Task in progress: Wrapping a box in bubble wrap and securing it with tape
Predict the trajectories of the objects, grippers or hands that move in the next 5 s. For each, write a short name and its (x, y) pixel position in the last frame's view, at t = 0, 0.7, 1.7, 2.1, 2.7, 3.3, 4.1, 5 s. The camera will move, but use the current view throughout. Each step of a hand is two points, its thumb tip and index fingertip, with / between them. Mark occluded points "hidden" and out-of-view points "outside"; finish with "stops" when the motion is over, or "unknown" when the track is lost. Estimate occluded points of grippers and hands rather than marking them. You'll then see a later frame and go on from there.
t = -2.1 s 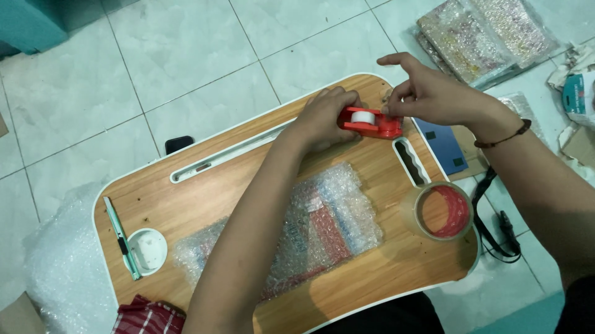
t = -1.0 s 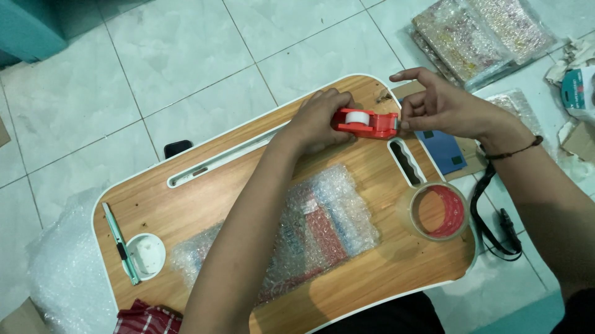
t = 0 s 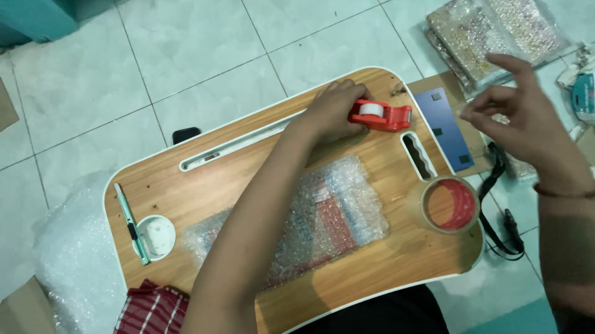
bubble-wrapped box: (293, 225) (293, 225) (296, 227) (295, 227) (294, 229) (292, 230) (288, 233) (277, 240)
left hand: (364, 131)/(371, 105) (310, 144)/(321, 121) (298, 237)/(305, 204) (292, 237)/(301, 207) (292, 237)/(298, 209) (294, 237)/(300, 209) (289, 235)/(301, 215) (291, 238)/(290, 218)
right hand: (464, 123)/(484, 62) (386, 223)/(420, 154) (333, 209)/(353, 142) (328, 210)/(344, 141) (319, 198)/(340, 138) (317, 198)/(339, 139) (319, 198)/(339, 144) (333, 234)/(308, 194)

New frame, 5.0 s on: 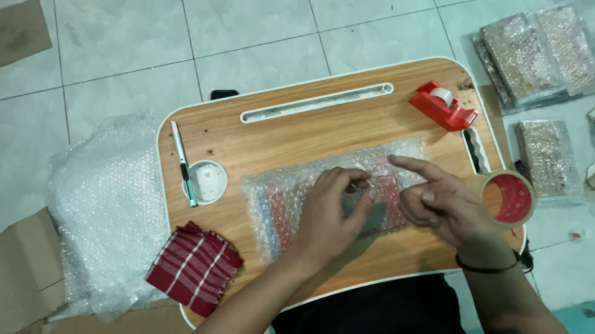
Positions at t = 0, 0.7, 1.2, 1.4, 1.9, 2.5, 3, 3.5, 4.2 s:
bubble-wrapped box: (340, 199) (346, 192) (347, 196) (348, 196) (351, 194) (351, 195) (352, 194) (355, 193) (348, 213)
left hand: (373, 193)/(370, 177) (321, 210)/(320, 218) (283, 207)/(291, 215) (284, 201)/(291, 208) (290, 199)/(297, 208) (293, 199)/(297, 216) (297, 208)/(299, 222) (300, 222)/(292, 225) (239, 235)/(228, 229)
right hand: (423, 194)/(390, 157) (360, 203)/(337, 172) (314, 207)/(300, 187) (315, 207)/(300, 188) (316, 206)/(304, 184) (322, 205)/(294, 187) (326, 208)/(300, 193) (322, 243)/(306, 203) (337, 270)/(325, 216)

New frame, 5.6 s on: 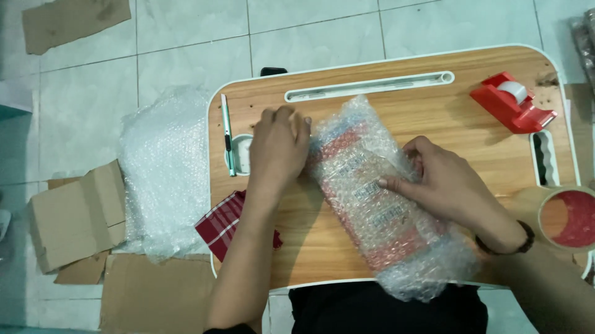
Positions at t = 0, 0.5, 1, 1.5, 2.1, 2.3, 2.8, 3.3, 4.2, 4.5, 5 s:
bubble-wrapped box: (383, 197) (384, 198) (385, 203) (399, 221) (402, 226) (399, 225) (389, 203) (456, 148) (375, 127) (381, 122) (377, 119)
left hand: (306, 120)/(300, 119) (309, 139)/(308, 140) (324, 140)/(327, 136) (337, 164)/(335, 160) (344, 157)/(344, 152) (345, 155)/(346, 151) (326, 138)/(332, 139) (339, 183)/(347, 186) (359, 170)/(330, 130) (362, 167)/(333, 123) (370, 196)/(344, 126)
right hand: (381, 182)/(404, 163) (368, 108)/(358, 95) (365, 120)/(363, 110) (383, 142)/(383, 136) (383, 140)/(380, 133) (380, 142)/(381, 137) (385, 155)/(385, 105) (454, 132)/(465, 85) (408, 176)/(433, 125) (416, 177)/(426, 138) (421, 205)/(431, 147)

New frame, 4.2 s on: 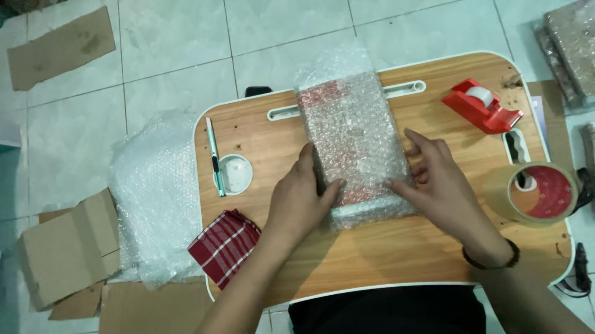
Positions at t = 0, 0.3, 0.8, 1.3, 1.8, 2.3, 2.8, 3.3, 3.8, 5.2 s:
left hand: (341, 181)/(310, 144) (344, 178)/(313, 138) (355, 206)/(323, 140) (349, 215)/(337, 168) (348, 208)/(327, 172) (339, 200)/(318, 162) (337, 91)/(323, 76) (327, 81)/(308, 55) (325, 85)/(318, 70) (346, 213)/(318, 173)
right hand: (389, 183)/(408, 133) (397, 184)/(403, 146) (404, 210)/(409, 154) (406, 205)/(411, 165) (400, 200)/(403, 163) (403, 201)/(406, 151) (402, 200)/(402, 152) (403, 201)/(402, 149) (400, 200)/(397, 163) (410, 202)/(414, 165)

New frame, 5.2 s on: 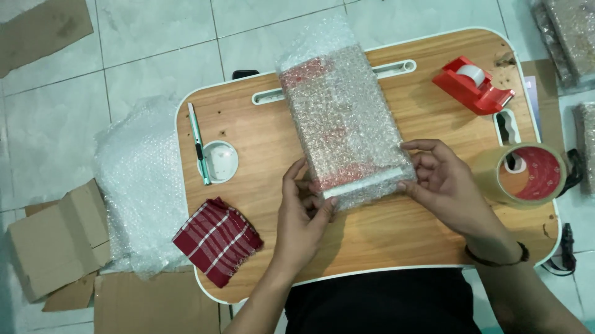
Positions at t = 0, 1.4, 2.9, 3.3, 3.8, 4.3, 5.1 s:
roll of clear packing tape: (522, 173) (439, 227) (432, 238) (461, 230) (453, 211) (445, 215) hidden
left hand: (333, 200)/(304, 159) (418, 242)/(409, 183) (348, 232)/(340, 242) (321, 228)/(319, 237) (321, 223)/(321, 230) (317, 215)/(318, 229) (319, 211)/(312, 221)
right hand: (398, 187)/(402, 149) (446, 269)/(450, 185) (432, 258)/(407, 221) (441, 236)/(426, 211) (429, 200)/(434, 199) (420, 195)/(443, 196) (428, 190)/(424, 195)

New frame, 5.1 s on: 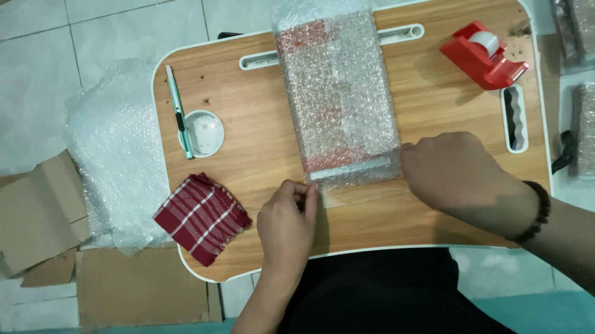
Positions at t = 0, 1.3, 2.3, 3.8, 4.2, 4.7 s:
roll of clear packing tape: hidden (457, 187) (462, 191) (465, 189) (466, 188) (499, 157)
green utility knife: (179, 112) (179, 112) (179, 112) (416, 184) (429, 194) (389, 216)
left hand: (314, 187)/(306, 197) (319, 190)/(292, 188) (299, 190)/(288, 187) (408, 219)/(406, 185) (424, 221)/(417, 211) (364, 249)/(372, 204)
right hand: (429, 166)/(424, 172) (427, 181)/(425, 174) (425, 171)/(440, 177) (429, 163)/(445, 177) (431, 165)/(449, 178) (479, 146)/(491, 134)

